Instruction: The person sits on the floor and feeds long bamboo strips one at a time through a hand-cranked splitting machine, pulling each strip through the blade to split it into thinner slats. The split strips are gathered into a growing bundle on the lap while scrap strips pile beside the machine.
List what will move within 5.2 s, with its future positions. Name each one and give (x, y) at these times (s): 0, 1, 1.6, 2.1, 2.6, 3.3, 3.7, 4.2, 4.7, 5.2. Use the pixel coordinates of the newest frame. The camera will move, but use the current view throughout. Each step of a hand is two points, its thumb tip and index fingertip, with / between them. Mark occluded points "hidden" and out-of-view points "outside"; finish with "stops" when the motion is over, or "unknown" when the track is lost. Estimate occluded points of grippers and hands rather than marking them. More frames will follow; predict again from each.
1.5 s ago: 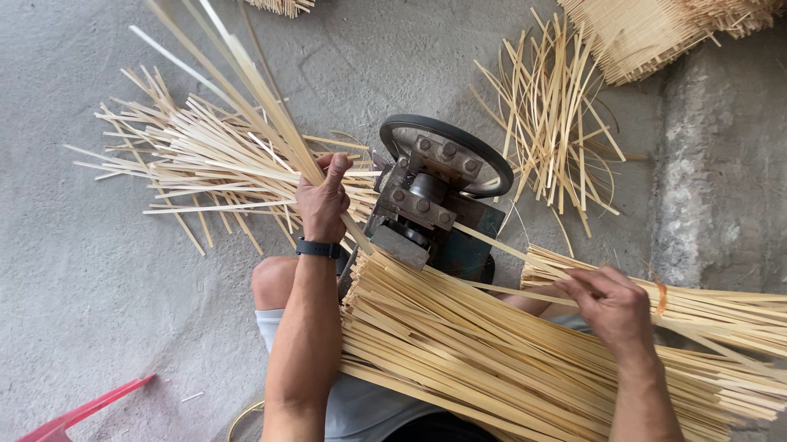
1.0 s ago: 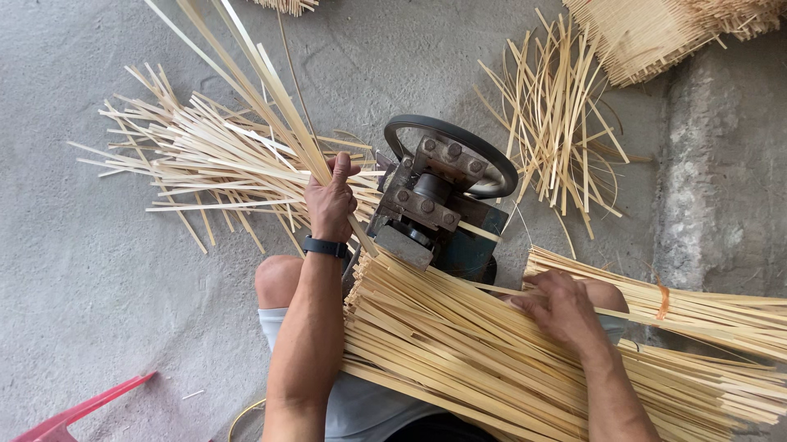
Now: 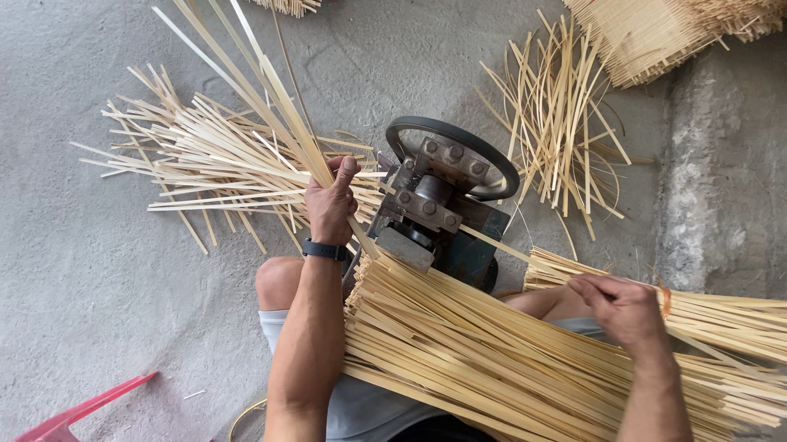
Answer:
small bunch of split bamboo slats: (283, 119) (274, 121) (256, 125) (261, 129) (262, 129) (274, 126) (314, 112) (241, 121) (265, 125) (264, 128)
long flat bamboo strip: (572, 277) (211, 107) hidden hidden hidden hidden hidden hidden hidden hidden
long flat bamboo strip: hidden (551, 322) (615, 298) hidden hidden hidden hidden hidden hidden hidden
long flat bamboo strip: hidden hidden hidden (556, 323) (631, 307) (484, 219) (237, 102) hidden hidden hidden
long flat bamboo strip: hidden hidden hidden hidden hidden hidden hidden (552, 322) (588, 326) (657, 303)
left hand: (347, 160)/(348, 161) (323, 155)/(336, 157) (315, 152)/(322, 162) (324, 153)/(326, 162) (326, 155)/(329, 163) (342, 158)/(343, 160) (350, 144)/(357, 148) (288, 149)/(299, 149) (303, 150)/(318, 152) (310, 150)/(322, 158)
right hand: (577, 285)/(577, 282) (522, 319)/(515, 311) (563, 285)/(567, 280) (524, 306)/(530, 289) (613, 312)/(616, 309) (556, 262)/(559, 250) (510, 317)/(508, 311) (520, 319)/(522, 314) (566, 329)/(571, 326) (669, 309)/(675, 309)

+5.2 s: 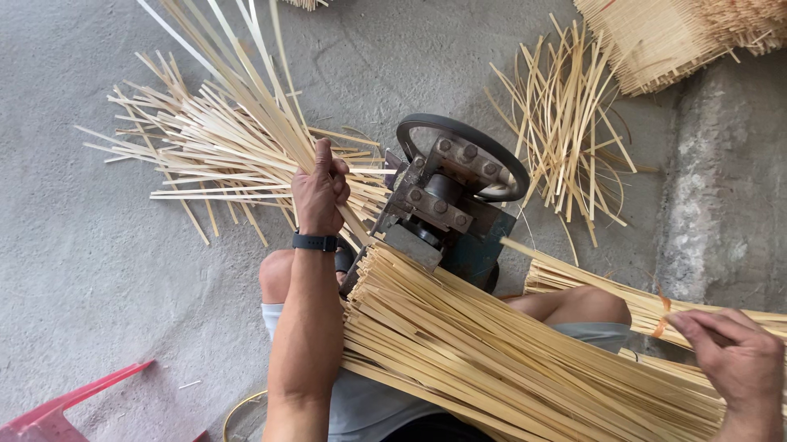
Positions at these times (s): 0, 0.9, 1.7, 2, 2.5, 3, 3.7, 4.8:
small bunch of split bamboo slats: (273, 119) (289, 124) (288, 119) (292, 116) (285, 117) (252, 117) (345, 130) (71, 199)
long flat bamboo strip: hidden (555, 327) (624, 312) (537, 260) (245, 92) hidden hidden hidden
thin curved bamboo slat: hidden hidden hidden hidden hidden hidden (427, 118) (457, 120)
left hand: (319, 144)/(329, 152) (334, 144)/(340, 156) (349, 151)/(351, 155) (355, 150)/(355, 155) (342, 143)/(348, 152) (291, 146)/(316, 149) (373, 208)/(379, 223) (168, 254)/(219, 261)
right hand: (670, 318)/(676, 318) (504, 311)/(502, 313) (557, 273)/(555, 275) (523, 257)/(523, 257) (517, 282)/(516, 277) (517, 302)/(520, 300) (418, 234)/(405, 207) (706, 158)/(700, 144)

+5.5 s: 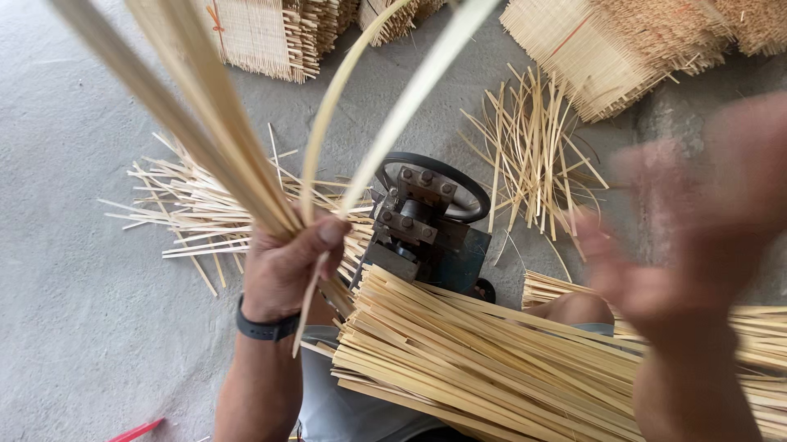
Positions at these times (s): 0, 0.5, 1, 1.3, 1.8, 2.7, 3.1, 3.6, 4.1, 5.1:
small bunch of split bamboo slats: (228, 147) (439, 137) (168, 148) (221, 167) (246, 168) (252, 170) (266, 169) (265, 171) (259, 164) (272, 168)
thin curved bamboo slat: (387, 135) (504, 248) (600, 297) (499, 273) hidden hidden hidden hidden hidden hidden
long flat bamboo strip: hidden hidden hidden hidden hidden (548, 332) (554, 325) (594, 298) (633, 212) hidden
left hand: (328, 230)/(337, 234) (434, 275)/(438, 275) (229, 166)/(259, 165) (282, 185)/(295, 187) (299, 188)/(307, 193) (307, 190)/(316, 196) (317, 189)/(322, 198) (320, 191)/(323, 200) (315, 193)/(324, 197) (314, 199)/(321, 195)
right hand: (543, 223)/(581, 182) (484, 270)/(489, 240) (551, 286)/(556, 282) (500, 285)/(503, 271) (518, 289)/(528, 284) (505, 322)/(507, 319) (510, 313)/(510, 304) (569, 300)/(573, 299) (613, 233)/(607, 236) (520, 325)/(518, 320)

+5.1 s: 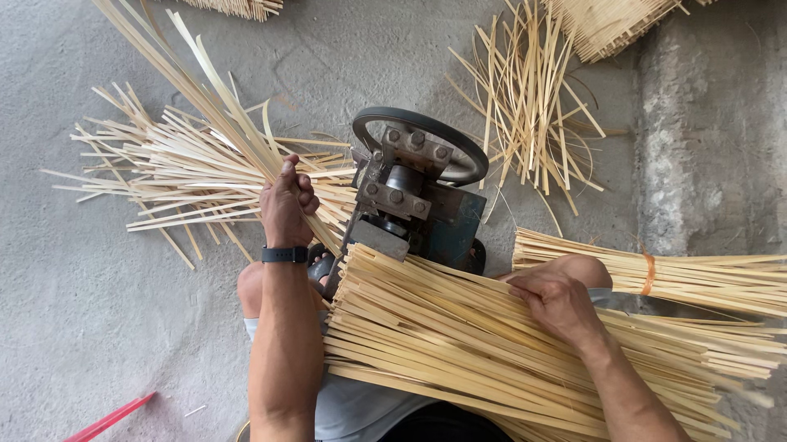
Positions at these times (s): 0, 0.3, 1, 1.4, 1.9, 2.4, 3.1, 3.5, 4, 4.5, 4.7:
small bunch of split bamboo slats: (234, 129) (236, 129) (256, 121) (254, 129) (250, 127) (256, 131) stops
long flat bamboo strip: (547, 295) (581, 292) (532, 249) hidden hidden hidden hidden hidden hidden hidden hidden
long flat bamboo strip: hidden hidden hidden (555, 290) (595, 265) hidden hidden hidden hidden hidden hidden
long flat bamboo strip: hidden hidden hidden hidden hidden (533, 296) (589, 271) hidden hidden hidden hidden
long flat bamboo strip: hidden hidden hidden hidden hidden hidden hidden hidden (536, 295) (544, 298) (558, 296)
left hand: (288, 163)/(295, 158) (290, 161)/(296, 159) (314, 156)/(317, 157) (304, 154)/(312, 164) (306, 154)/(311, 159) (307, 154)/(312, 160) (309, 153)/(314, 159) (309, 153)/(314, 161) (314, 154)/(321, 159) stops
right hand: (514, 288)/(512, 282) (563, 293)/(562, 290) (511, 252)/(518, 240) (515, 284)/(514, 279) (550, 255)/(554, 248) (477, 285)/(480, 283) (493, 247)/(495, 235) (477, 280)/(479, 265) (496, 290)/(494, 282) (519, 298)/(525, 289) (537, 294)/(538, 282)

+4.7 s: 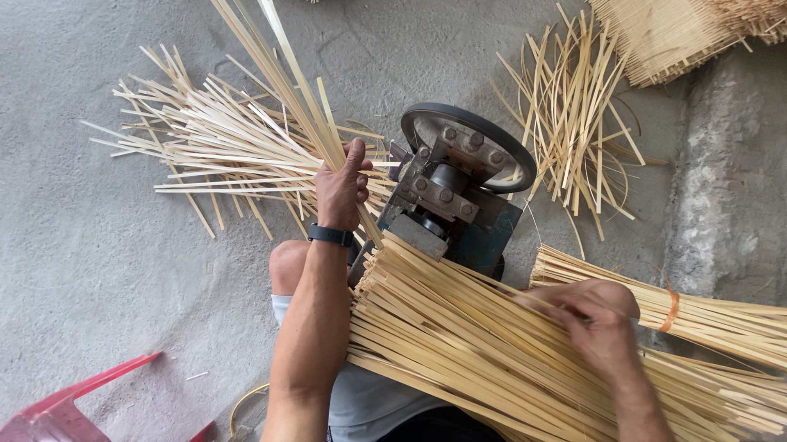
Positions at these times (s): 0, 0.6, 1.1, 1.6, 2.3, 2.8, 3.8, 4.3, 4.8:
small bunch of split bamboo slats: (307, 110) (308, 108) (309, 111) (306, 110) (305, 107) (248, 110) (252, 103) (232, 106) (243, 105)
long flat bamboo strip: (578, 319) (618, 297) hidden hidden hidden hidden hidden hidden hidden
long flat bamboo strip: hidden hidden (559, 315) (611, 300) (479, 223) (203, 85) hidden hidden hidden
long flat bamboo strip: hidden hidden hidden hidden hidden (558, 313) (610, 235) (618, 301) hidden
left hand: (357, 143)/(359, 148) (359, 143)/(361, 147) (360, 143)/(363, 147) (358, 144)/(360, 147) (356, 141)/(361, 148) (316, 131)/(322, 137) (304, 162)/(324, 165) (298, 142)/(312, 145) (306, 145)/(320, 148)
right hand: (556, 314)/(559, 301) (542, 276)/(550, 258) (518, 305)/(518, 298) (578, 290)/(578, 286) (539, 263)/(542, 249) (515, 302)/(515, 297) (592, 238)/(588, 228) (520, 253)/(521, 242) (517, 266)/(516, 274)

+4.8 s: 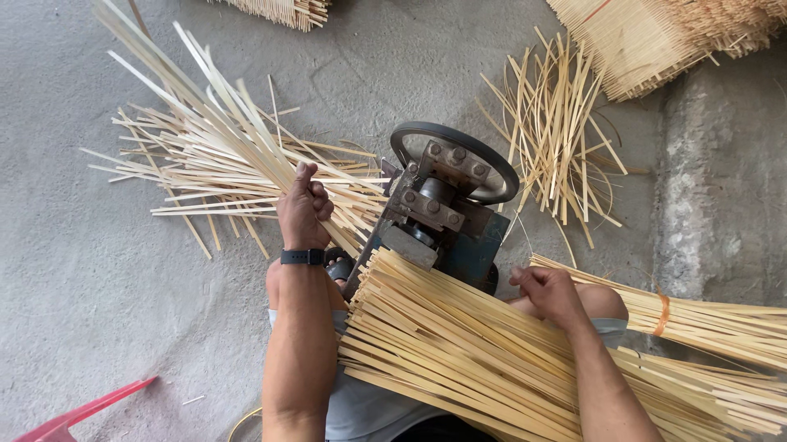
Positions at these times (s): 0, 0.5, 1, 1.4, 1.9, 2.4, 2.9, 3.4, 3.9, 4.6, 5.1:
small bunch of split bamboo slats: (240, 129) (249, 133) (280, 129) (283, 132) (287, 132) (290, 129) (280, 124) (279, 126) (257, 145) (291, 131) (290, 129)
long flat bamboo strip: hidden (560, 315) (617, 304) hidden hidden hidden hidden hidden hidden hidden hidden
long flat bamboo strip: hidden hidden hidden hidden (553, 326) (612, 292) (512, 253) (282, 132) hidden hidden hidden
long flat bamboo strip: hidden hidden hidden hidden hidden hidden hidden (563, 323) (619, 297) hidden hidden
long flat bamboo strip: hidden hidden hidden hidden hidden hidden hidden hidden hidden (556, 321) (607, 290)
left hand: (300, 164)/(314, 167) (308, 165)/(321, 168) (332, 163)/(337, 171) (335, 164)/(338, 171) (338, 165)/(340, 175) (342, 164)/(344, 172) (353, 161)/(344, 159) (338, 162)/(332, 160) (307, 158)/(315, 169) (338, 157)/(344, 161) (343, 158)/(347, 162)
right hand: (509, 276)/(509, 284) (523, 308)/(523, 303) (552, 272)/(557, 269) (490, 302)/(494, 293) (511, 314)/(514, 311) (567, 277)/(575, 275) (526, 267)/(531, 256) (521, 311)/(520, 306) (584, 292)/(590, 286) (509, 306)/(509, 299) (572, 277)/(574, 269)

